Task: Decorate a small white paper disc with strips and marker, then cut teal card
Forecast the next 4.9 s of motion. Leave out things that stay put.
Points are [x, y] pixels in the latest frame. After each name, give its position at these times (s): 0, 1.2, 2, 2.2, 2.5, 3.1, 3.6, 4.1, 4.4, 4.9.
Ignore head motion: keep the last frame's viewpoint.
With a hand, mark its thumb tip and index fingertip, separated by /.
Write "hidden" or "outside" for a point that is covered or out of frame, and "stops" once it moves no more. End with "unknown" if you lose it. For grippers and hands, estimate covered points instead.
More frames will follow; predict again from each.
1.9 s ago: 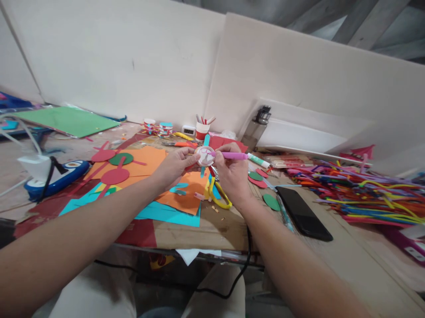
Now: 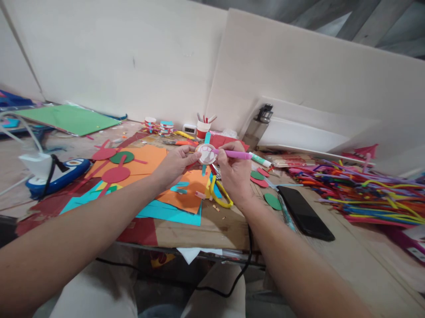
left hand: [206, 152]/[205, 154] [208, 156]/[208, 152] [208, 156]/[207, 151] [207, 158]/[202, 147] [205, 157]/[199, 146] [202, 151]/[201, 153] stops

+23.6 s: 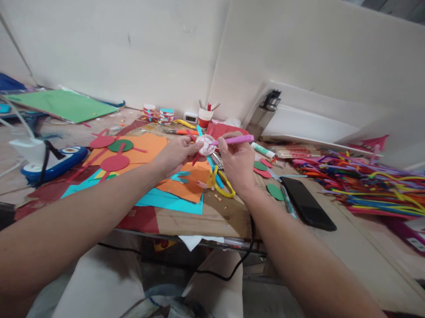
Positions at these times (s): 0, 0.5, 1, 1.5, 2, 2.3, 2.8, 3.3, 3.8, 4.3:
left hand: [209, 141]/[209, 146] [210, 141]/[209, 146] [206, 139]/[207, 142] [201, 136]/[205, 139] [205, 136]/[206, 144] [206, 136]/[206, 144] [206, 136]/[204, 144] [206, 136]/[205, 144] [206, 138]/[205, 145] [199, 133]/[199, 139]
right hand: [220, 137]/[221, 141] [221, 137]/[221, 142] [224, 134]/[225, 138] [218, 137]/[218, 139] [217, 139]/[216, 142] [214, 139]/[214, 143] [216, 139]/[215, 144] [218, 138]/[217, 143] [219, 137]/[217, 140] [229, 131]/[226, 135]

